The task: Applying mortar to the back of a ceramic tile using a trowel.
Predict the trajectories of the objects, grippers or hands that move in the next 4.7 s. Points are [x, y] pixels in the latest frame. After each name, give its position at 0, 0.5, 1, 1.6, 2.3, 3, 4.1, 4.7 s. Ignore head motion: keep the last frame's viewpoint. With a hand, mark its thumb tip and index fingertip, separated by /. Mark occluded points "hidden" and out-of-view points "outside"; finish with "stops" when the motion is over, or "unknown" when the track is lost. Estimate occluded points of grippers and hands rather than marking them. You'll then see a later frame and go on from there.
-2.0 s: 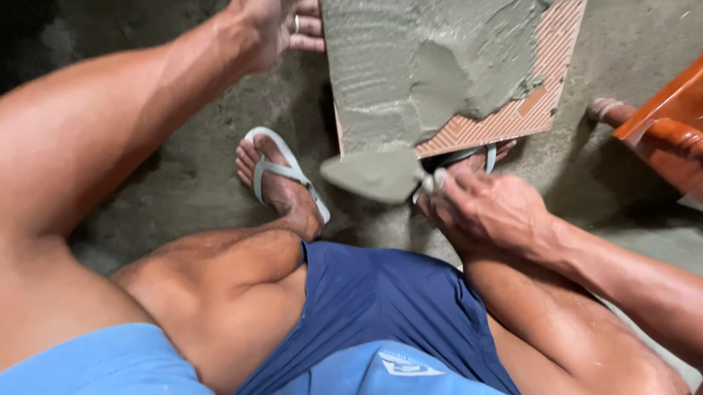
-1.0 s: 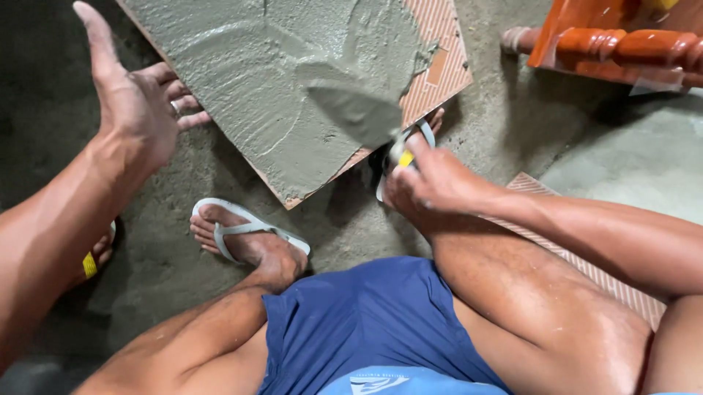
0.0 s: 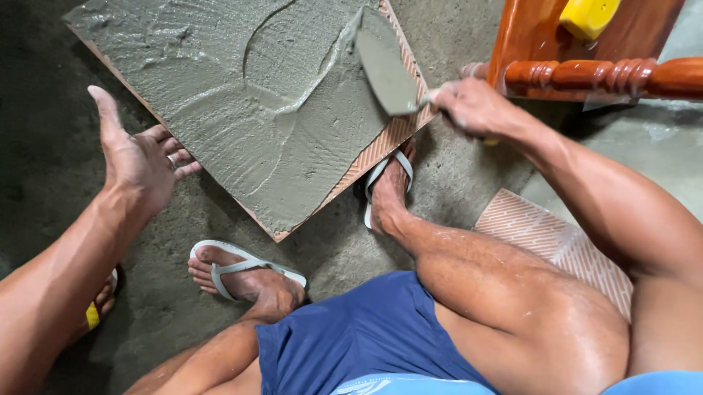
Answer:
mortar-covered square ceramic tile: [253, 79] [255, 78] [257, 81] [256, 90] [253, 87] [258, 87] [252, 91] [259, 98]
trowel with yellow and black handle: [390, 79] [390, 70] [326, 172] [327, 29] outside outside outside outside
left hand: [91, 100]/[179, 115] [88, 100]/[181, 117] [89, 103]/[178, 115] [83, 103]/[186, 117] [77, 105]/[183, 120] [82, 99]/[184, 116] [55, 84]/[175, 117] [53, 106]/[131, 102]
right hand: [434, 96]/[433, 116] [431, 89]/[423, 109] [370, 159]/[382, 177] [365, 40]/[377, 65] outside/[405, 4] outside/[388, 19] outside/[318, 34] outside/[363, 29]

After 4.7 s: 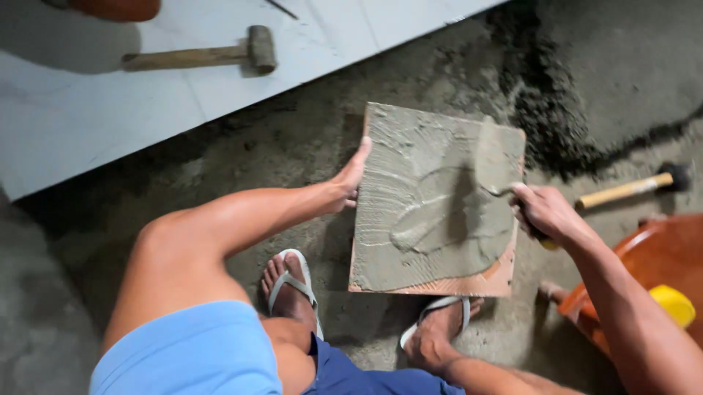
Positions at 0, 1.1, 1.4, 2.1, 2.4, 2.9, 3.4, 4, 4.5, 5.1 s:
trowel with yellow and black handle: [494, 167] [521, 257] [533, 241] [534, 191] [533, 194] [532, 176] [523, 178] [482, 215] [523, 206] [524, 197]
left hand: [361, 136]/[362, 154] [394, 142]/[379, 166] [373, 147]/[373, 178] [371, 147]/[376, 181] [371, 147]/[378, 181] [372, 146]/[377, 180] [373, 147]/[376, 178] [375, 141]/[372, 176] [375, 145]/[379, 178] [376, 146]/[381, 178]
right hand: [516, 187]/[514, 210] [546, 302]/[549, 305] [558, 272]/[562, 287] [549, 217]/[551, 224] [551, 220]/[551, 229] [552, 201]/[552, 209] [541, 207]/[536, 215] [516, 232]/[523, 247] [542, 232]/[542, 243] [549, 217]/[551, 234]

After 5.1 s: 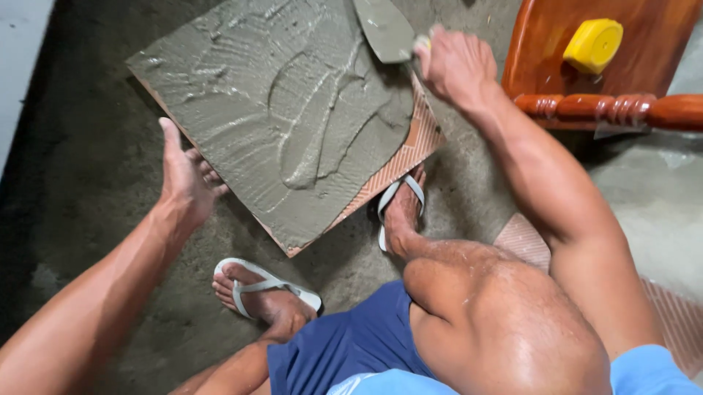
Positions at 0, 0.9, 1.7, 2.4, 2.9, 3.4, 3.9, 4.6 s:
trowel with yellow and black handle: [389, 35] [395, 60] [410, 126] [412, 117] [412, 127] [426, 111] [405, 122] [422, 143]
left hand: [159, 127]/[224, 141] [164, 125]/[222, 141] [168, 125]/[221, 143] [174, 123]/[222, 139] stops
right hand: [426, 41]/[441, 58] [428, 60]/[458, 67] [446, 138]/[467, 145] [443, 153]/[449, 161] [445, 162]/[450, 174] [454, 144]/[458, 160] [442, 153]/[441, 162] [451, 180]/[458, 192]

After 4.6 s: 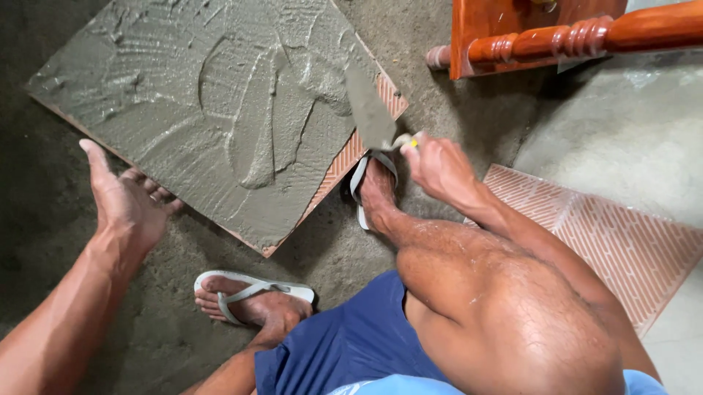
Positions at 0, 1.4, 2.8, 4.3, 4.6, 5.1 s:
mortar-covered square ceramic tile: [225, 104] [204, 113] [222, 105] [243, 106] [241, 102] [242, 97]
trowel with yellow and black handle: [373, 115] [422, 131] [382, 115] [402, 166] [413, 132] [417, 153]
left hand: [81, 149]/[163, 153] [122, 159]/[160, 161] [127, 159]/[153, 151] [147, 124]/[151, 150] [151, 129]/[158, 149] [137, 153]/[174, 141]
right hand: [411, 148]/[421, 159] [461, 148]/[470, 145] [417, 133]/[421, 121] [429, 195]/[439, 191] [438, 166]/[449, 166] [443, 178]/[449, 179]

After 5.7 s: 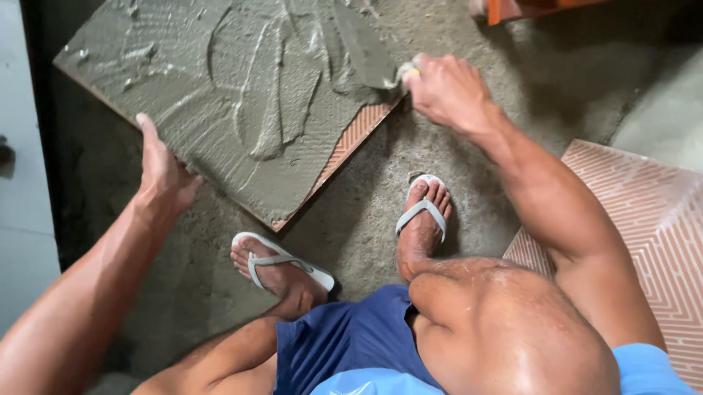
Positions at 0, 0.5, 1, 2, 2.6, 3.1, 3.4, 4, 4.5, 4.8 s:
mortar-covered square ceramic tile: [239, 75] [238, 75] [237, 84] [252, 111] [267, 117] [304, 108] [290, 112] [258, 111] [242, 111] [239, 110]
trowel with yellow and black handle: [370, 57] [378, 91] [399, 112] [356, 213] [334, 234] [321, 232] [318, 218] [311, 65] [295, 145] [278, 183]
left hand: [137, 118]/[193, 115] [136, 117]/[193, 109] [132, 119]/[190, 110] [124, 127]/[175, 107] [164, 135]/[194, 133] [204, 146]/[214, 153] [193, 141]/[211, 144] [155, 139]/[196, 132] [98, 144]/[177, 122] [88, 146]/[155, 125]
right hand: [419, 75]/[424, 90] [412, 132]/[424, 119] [434, 146]/[435, 143] [400, 227]/[396, 201] [374, 246]/[383, 219] [372, 238]/[353, 220] [372, 224]/[354, 207] [350, 74]/[367, 75] [338, 148]/[360, 152] [320, 175]/[333, 173]

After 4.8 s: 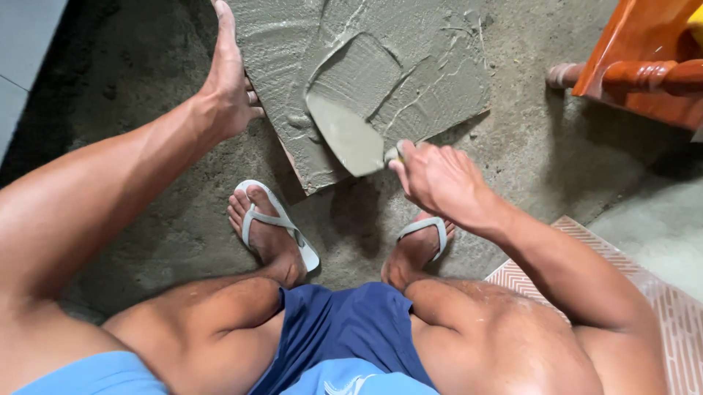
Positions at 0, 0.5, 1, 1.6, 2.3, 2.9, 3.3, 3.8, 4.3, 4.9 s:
mortar-covered square ceramic tile: [357, 57] [341, 22] [332, 17] [307, 19] [307, 42] [301, 24] [313, 28] [321, 24] [325, 46] [300, 39]
trowel with yellow and black handle: [355, 145] [432, 53] [370, 106] [321, 111] [358, 139] outside outside [392, 59] [421, 122] [328, 116]
left hand: [214, 12]/[245, 27] outside/[261, 50] [192, 9]/[264, 51] [165, 32]/[266, 58] [159, 41]/[272, 60] [163, 36]/[260, 52] [163, 39]/[268, 58] [164, 43]/[262, 61] [165, 44]/[270, 55] [139, 47]/[263, 49]
right hand: [406, 154]/[411, 158] [472, 83]/[487, 93] [420, 127]/[423, 150] [368, 136]/[379, 131] [404, 167]/[414, 162] outside [396, 7]/[405, 6] [443, 103]/[438, 76] [417, 178]/[430, 171] [350, 166]/[360, 162]

